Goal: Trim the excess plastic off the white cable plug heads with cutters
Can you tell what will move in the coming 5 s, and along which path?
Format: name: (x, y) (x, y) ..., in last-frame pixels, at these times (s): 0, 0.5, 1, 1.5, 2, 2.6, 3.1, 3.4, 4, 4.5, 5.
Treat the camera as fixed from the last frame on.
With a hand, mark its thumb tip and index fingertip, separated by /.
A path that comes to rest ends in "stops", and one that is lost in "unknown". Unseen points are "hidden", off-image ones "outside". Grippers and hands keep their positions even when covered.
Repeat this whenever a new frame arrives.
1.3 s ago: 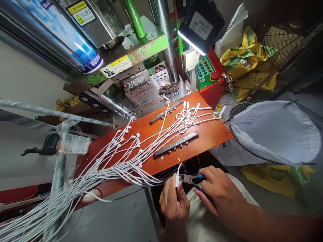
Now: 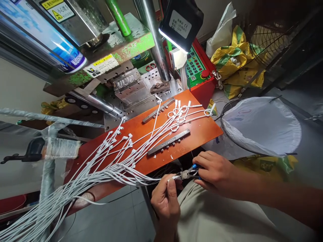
blue-handled cutters: (191, 173) (196, 184) (197, 187) (192, 176) (190, 172) (188, 173) (191, 177) (193, 177) (193, 172) (194, 174) (191, 175)
white cable with plug head: (176, 177) (173, 177) (172, 178) (173, 175) (173, 173) (173, 174) (171, 174) (170, 171) (172, 171) (174, 172) (169, 174)
left hand: (171, 179)/(180, 181) (173, 177)/(177, 192) (173, 180)/(177, 194) (170, 168)/(180, 172) (167, 171)/(178, 171) (168, 173)/(178, 173) (169, 173)/(178, 179) (168, 170)/(176, 178) (171, 167)/(176, 181) (174, 169)/(175, 185) (167, 171)/(174, 183)
right hand: (195, 177)/(203, 179) (196, 187)/(210, 202) (198, 190)/(208, 207) (196, 184)/(206, 189) (193, 179)/(202, 182) (192, 178)/(200, 182) (192, 182)/(207, 191) (192, 181)/(205, 192) (196, 179)/(203, 180) (197, 180)/(209, 182) (193, 185)/(200, 189)

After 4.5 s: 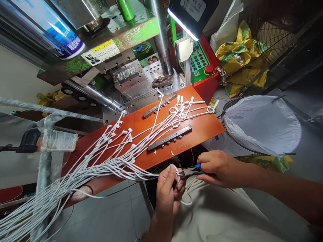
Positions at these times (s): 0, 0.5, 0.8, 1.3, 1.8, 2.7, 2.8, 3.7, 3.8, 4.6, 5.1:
blue-handled cutters: (194, 171) (191, 171) (190, 171) (192, 170) (191, 168) (193, 175) (192, 176) (197, 174) (198, 171) (186, 159) (187, 163)
white cable with plug head: (174, 168) (170, 169) (169, 171) (171, 164) (170, 165) (173, 163) (173, 164) (149, 180) (154, 179) (185, 171) (186, 161)
left hand: (175, 165)/(174, 181) (168, 167)/(174, 179) (168, 169)/(175, 177) (169, 161)/(175, 175) (169, 163)/(175, 178) (171, 161)/(174, 180) (171, 165)/(175, 179) (149, 185)/(159, 190) (155, 182)/(164, 188) (182, 183)/(191, 190) (177, 189)/(188, 199)
right hand: (197, 176)/(209, 179) (193, 181)/(199, 185) (191, 179)/(196, 182) (191, 176)/(208, 185) (193, 174)/(196, 180) (193, 173)/(200, 191) (192, 177)/(201, 192) (206, 182)/(217, 187) (201, 183)/(211, 191) (181, 171)/(183, 172) (182, 185)/(183, 184)

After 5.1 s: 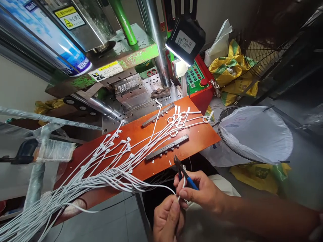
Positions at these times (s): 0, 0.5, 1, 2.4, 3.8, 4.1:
blue-handled cutters: (184, 173) (192, 163) (189, 179) (187, 183) (198, 179) (211, 153)
white cable with plug head: (184, 171) (192, 171) (173, 177) (170, 180) (180, 195) (203, 182)
left hand: (174, 201)/(186, 212) (183, 206)/(195, 210) (171, 187)/(179, 193) (172, 186)/(178, 193) (180, 200)/(185, 202) (205, 196)/(203, 182)
right hand: (179, 196)/(180, 196) (185, 183)/(188, 187) (194, 186)/(201, 191) (189, 188)/(197, 198) (202, 186)/(217, 187) (206, 158)/(209, 161)

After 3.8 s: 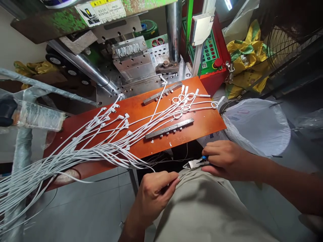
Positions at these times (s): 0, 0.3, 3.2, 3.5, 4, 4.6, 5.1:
blue-handled cutters: (199, 163) (217, 139) (187, 169) (186, 169) (193, 160) (180, 168) (179, 169)
white cable with plug head: (179, 175) (205, 166) hidden hidden hidden hidden hidden
white cable with plug head: (204, 96) (204, 96) (174, 165) (171, 169) (161, 173) (163, 171) (165, 171)
left hand: (178, 179)/(182, 182) (205, 178)/(204, 166) (169, 167)/(170, 165) (168, 169)/(172, 170) (158, 169)/(162, 174) (159, 172)/(163, 172) (162, 173)/(166, 172)
right hand: (203, 169)/(216, 172) (211, 144)/(213, 147) (184, 178)/(181, 180) (183, 177)/(178, 182) (188, 170)/(182, 161) (185, 176)/(188, 180) (182, 176)/(184, 178)

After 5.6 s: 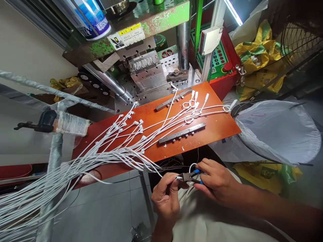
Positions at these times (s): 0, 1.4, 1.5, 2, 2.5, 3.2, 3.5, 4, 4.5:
blue-handled cutters: (193, 177) (194, 171) (194, 172) (193, 172) (194, 174) (196, 170) (196, 171) (197, 175) (196, 170)
white cable with plug head: (180, 178) (179, 172) (180, 173) (180, 173) (180, 173) (182, 171) stops
left hand: (176, 181)/(181, 181) (176, 174)/(178, 172) (176, 175)/(178, 173) (176, 175)/(180, 173) (175, 173)/(180, 177) (176, 170)/(181, 172) (175, 170)/(180, 172) (174, 168)/(179, 174) (176, 171)/(178, 169)
right hand: (194, 184)/(200, 185) (196, 179)/(200, 179) (196, 179)/(200, 179) (196, 179)/(202, 181) (197, 179)/(204, 184) (199, 178)/(206, 180) (199, 177)/(204, 179) (201, 180)/(209, 188) (198, 178)/(208, 180)

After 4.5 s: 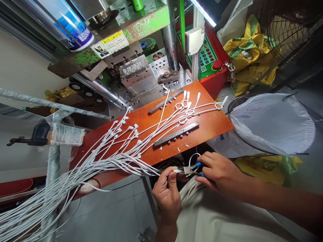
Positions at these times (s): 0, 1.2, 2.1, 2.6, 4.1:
blue-handled cutters: (193, 170) (192, 172) (198, 179) (191, 169) (194, 170)
left hand: (173, 172)/(176, 170) (174, 172)/(176, 169) (174, 169)/(182, 172) (173, 175)/(172, 166) (173, 173)/(178, 169)
right hand: (196, 177)/(206, 179) (194, 179)/(203, 181) (197, 176)/(207, 195) (194, 174)/(199, 177) (199, 174)/(208, 175)

